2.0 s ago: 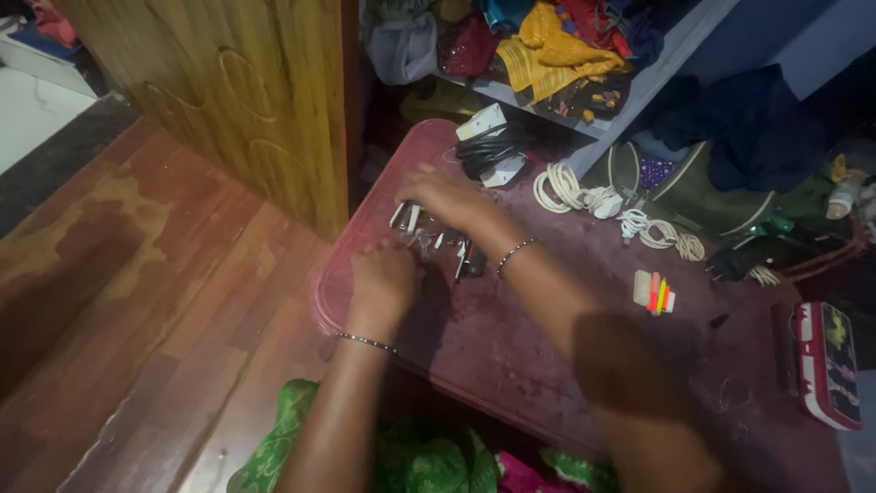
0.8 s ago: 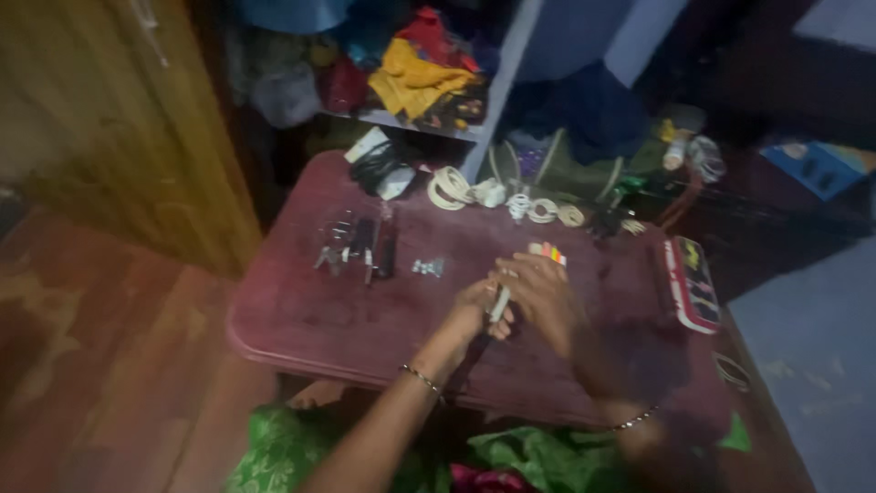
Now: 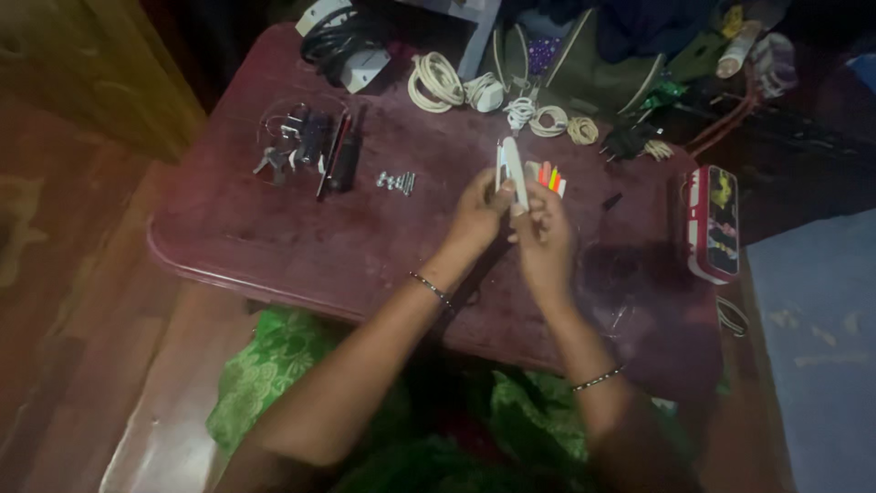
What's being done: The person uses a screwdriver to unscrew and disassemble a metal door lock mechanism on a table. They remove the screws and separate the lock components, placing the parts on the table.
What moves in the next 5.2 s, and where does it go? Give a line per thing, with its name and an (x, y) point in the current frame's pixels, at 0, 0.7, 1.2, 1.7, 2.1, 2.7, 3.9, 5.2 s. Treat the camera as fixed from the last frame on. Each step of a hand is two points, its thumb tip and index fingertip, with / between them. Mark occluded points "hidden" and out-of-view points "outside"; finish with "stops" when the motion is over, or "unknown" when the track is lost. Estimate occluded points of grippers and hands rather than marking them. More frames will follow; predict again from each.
white and metal stapler-like mechanism: (512, 175) (518, 205) (458, 153) (130, 119) (93, 123) (79, 126) (108, 122) (272, 130)
black-handled screwdriver: (350, 152) (350, 152) (350, 152) (350, 152) (350, 152) (350, 152) (350, 152) (443, 201)
left hand: (512, 182)/(517, 171) (507, 216)/(521, 225) (450, 147)/(465, 165) (87, 107)/(137, 109) (46, 119)/(92, 110) (37, 127)/(81, 113) (68, 120)/(115, 112) (242, 112)/(295, 156)
right hand: (515, 208)/(523, 184) (586, 170)/(577, 162) (551, 183)/(539, 167) (376, 214)/(369, 202) (321, 203)/(308, 196) (314, 198)/(306, 181) (365, 182)/(365, 160) (456, 205)/(446, 178)

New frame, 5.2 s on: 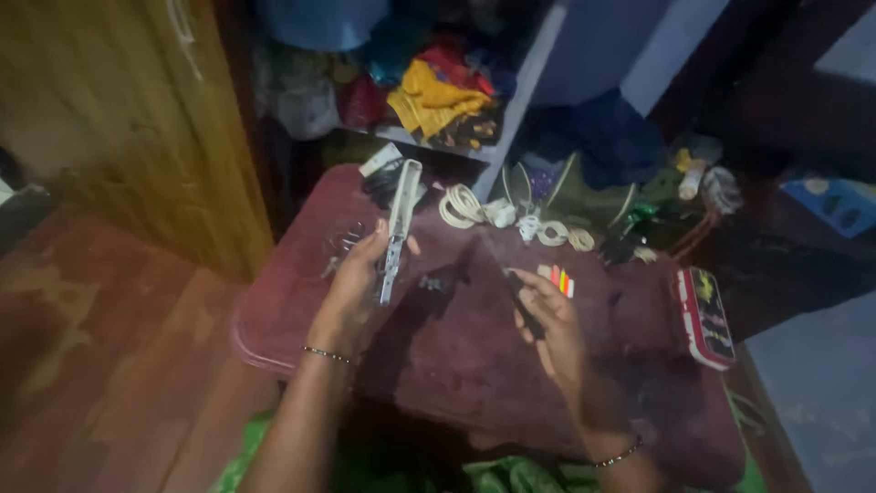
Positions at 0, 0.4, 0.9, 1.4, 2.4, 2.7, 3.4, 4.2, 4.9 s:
white and metal stapler-like mechanism: (398, 230) (451, 226) (474, 238) (471, 258) (486, 246) (478, 257) (484, 257) (490, 256) (497, 261)
black-handled screwdriver: (515, 289) (550, 265) (545, 268) (534, 278) (532, 293) (528, 298) (516, 290) (534, 291) (515, 299)
left hand: (385, 216)/(415, 248) (438, 212)/(464, 243) (466, 221)/(485, 253) (469, 243)/(485, 264) (487, 269)/(514, 221) (481, 256)/(495, 253) (468, 228)/(491, 237) (484, 233)/(500, 235) (493, 235)/(505, 233)
right hand: (525, 293)/(514, 273) (546, 283)/(545, 254) (539, 291)/(540, 265) (530, 301)/(527, 273) (544, 288)/(514, 298) (534, 296)/(508, 300) (502, 308)/(494, 298) (522, 309)/(522, 281) (503, 315)/(491, 308)

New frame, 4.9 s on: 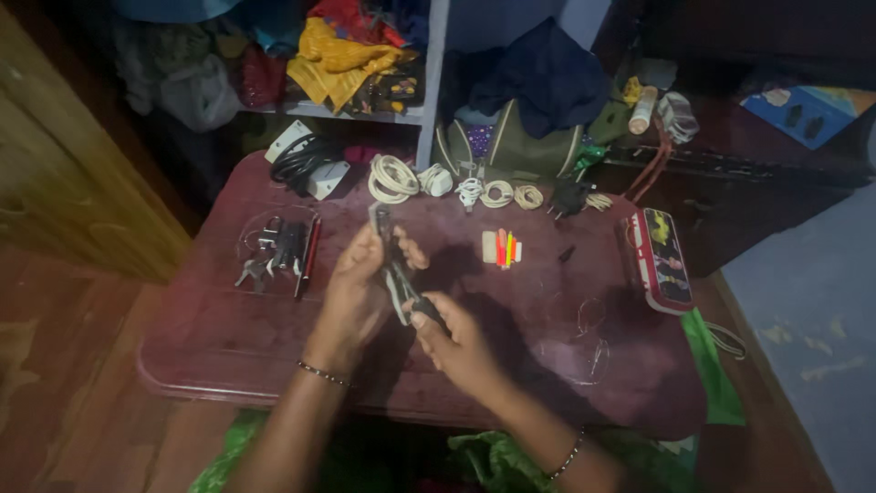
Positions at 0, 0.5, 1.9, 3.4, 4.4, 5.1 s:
white and metal stapler-like mechanism: (391, 264) (395, 260) (398, 270) (398, 240) (390, 244) (393, 250)
black-handled screwdriver: (420, 303) (419, 304) (425, 298) (438, 287) (434, 295) (435, 285)
left hand: (380, 235)/(397, 230) (382, 241)/(398, 230) (386, 251)/(397, 237) (403, 248)/(403, 246) (403, 251)/(398, 242) (392, 234)/(401, 235)
right hand: (415, 320)/(406, 311) (411, 319)/(405, 321) (424, 316)/(431, 291) (432, 312)/(443, 274) (450, 297)/(438, 297) (435, 312)/(444, 287)

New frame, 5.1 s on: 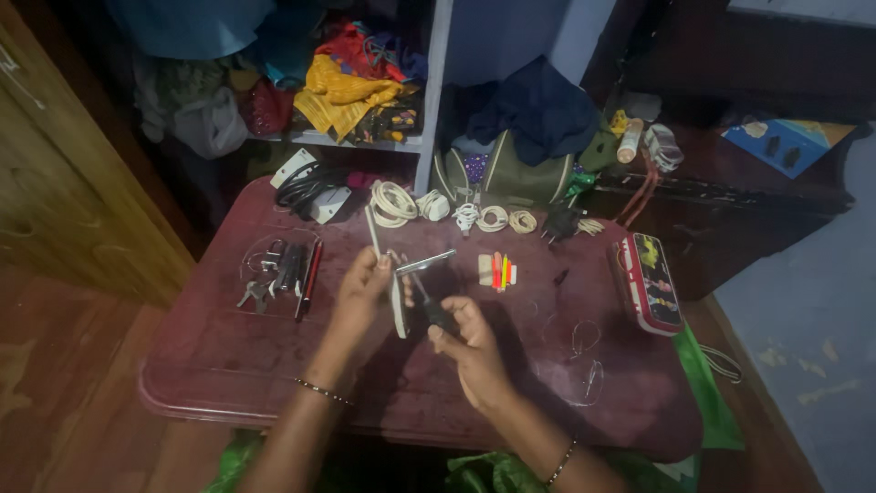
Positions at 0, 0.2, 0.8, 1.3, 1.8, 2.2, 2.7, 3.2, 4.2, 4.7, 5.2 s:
white and metal stapler-like mechanism: (391, 273) (404, 277) (424, 276) (414, 279) (415, 274) (403, 272) (393, 270) (405, 272) (408, 285) (396, 279) (394, 278)
black-handled screwdriver: (431, 307) (438, 306) (450, 299) (440, 302) (440, 299) (445, 312) (437, 309) (450, 303) (460, 302) (452, 307) (447, 311)
left hand: (391, 258)/(399, 259) (409, 269)/(417, 270) (436, 289)/(437, 283) (427, 281)/(430, 280) (425, 283)/(430, 280) (417, 276)/(421, 268) (398, 268)/(404, 261) (411, 271)/(414, 265) (410, 273)/(422, 274) (391, 266)/(404, 271) (387, 268)/(403, 266)
right hand: (431, 333)/(440, 309) (435, 328)/(440, 306) (471, 302)/(441, 312) (452, 311)/(431, 311) (457, 308)/(432, 312) (433, 338)/(449, 320) (439, 325)/(426, 323) (458, 314)/(444, 303) (459, 319)/(461, 287) (453, 324)/(455, 293) (449, 328)/(449, 299)

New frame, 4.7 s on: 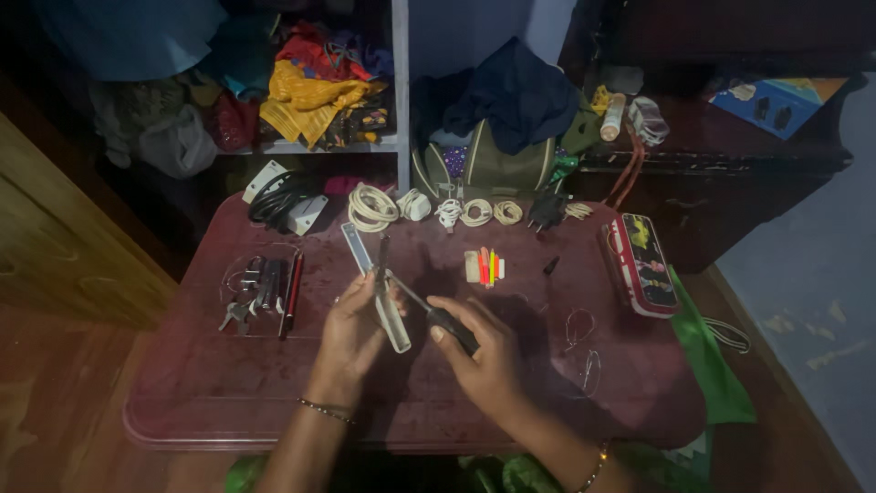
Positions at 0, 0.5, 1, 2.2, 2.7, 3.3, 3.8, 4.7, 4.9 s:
white and metal stapler-like mechanism: (376, 288) (374, 287) (379, 287) (407, 295) (397, 295) (337, 277) (348, 269) (377, 281) (381, 284)
black-handled screwdriver: (434, 314) (429, 319) (434, 314) (436, 309) (436, 319) (447, 301) (437, 314) (437, 321) (437, 323)
left hand: (370, 275)/(384, 278) (365, 277)/(383, 273) (373, 277)/(392, 277) (417, 298)/(418, 293) (409, 292)/(413, 296) (350, 270)/(354, 264) (338, 264)/(356, 261) (371, 278)/(395, 278) (372, 280)/(397, 280)
right hand: (436, 331)/(435, 298) (432, 336)/(430, 305) (435, 333)/(435, 300) (435, 322)/(441, 304) (447, 321)/(431, 320) (447, 325)/(455, 305) (439, 336)/(444, 302) (445, 341)/(441, 305) (447, 343)/(441, 311)

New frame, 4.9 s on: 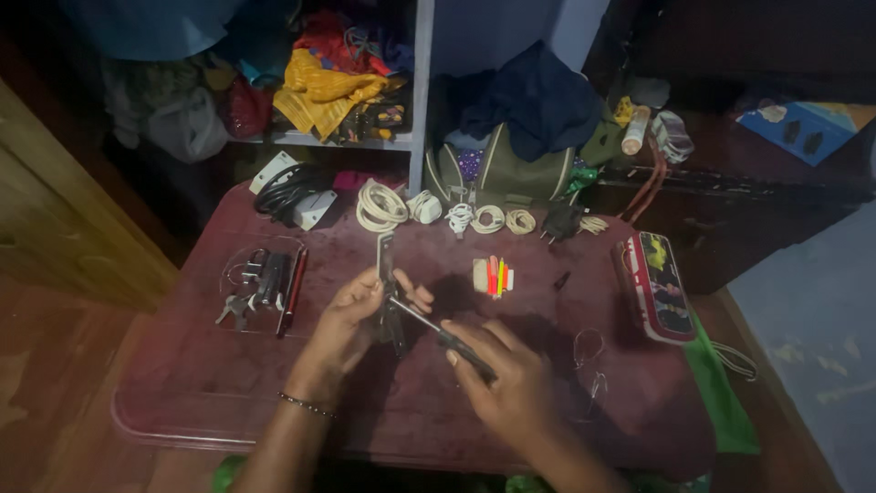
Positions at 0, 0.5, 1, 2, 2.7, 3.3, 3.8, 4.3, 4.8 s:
white and metal stapler-like mechanism: (389, 290) (391, 295) (405, 299) (390, 299) (408, 311) (347, 285) (368, 287) (381, 297) (393, 290)
black-handled screwdriver: (445, 336) (445, 344) (450, 338) (438, 330) (461, 336) (469, 328) (445, 335) (437, 343) (436, 344)
left hand: (380, 286)/(406, 287) (389, 286)/(411, 291) (411, 301)/(427, 301) (384, 284)/(407, 292) (413, 306)/(425, 318) (339, 257)/(353, 263) (354, 267)/(370, 272) (371, 274)/(386, 284) (389, 285)/(400, 297)
right hand: (454, 357)/(450, 323) (452, 363)/(447, 331) (454, 352)/(452, 319) (446, 355)/(440, 324) (459, 358)/(453, 325) (482, 351)/(468, 316) (450, 355)/(446, 317) (445, 361)/(433, 327) (445, 367)/(431, 336)

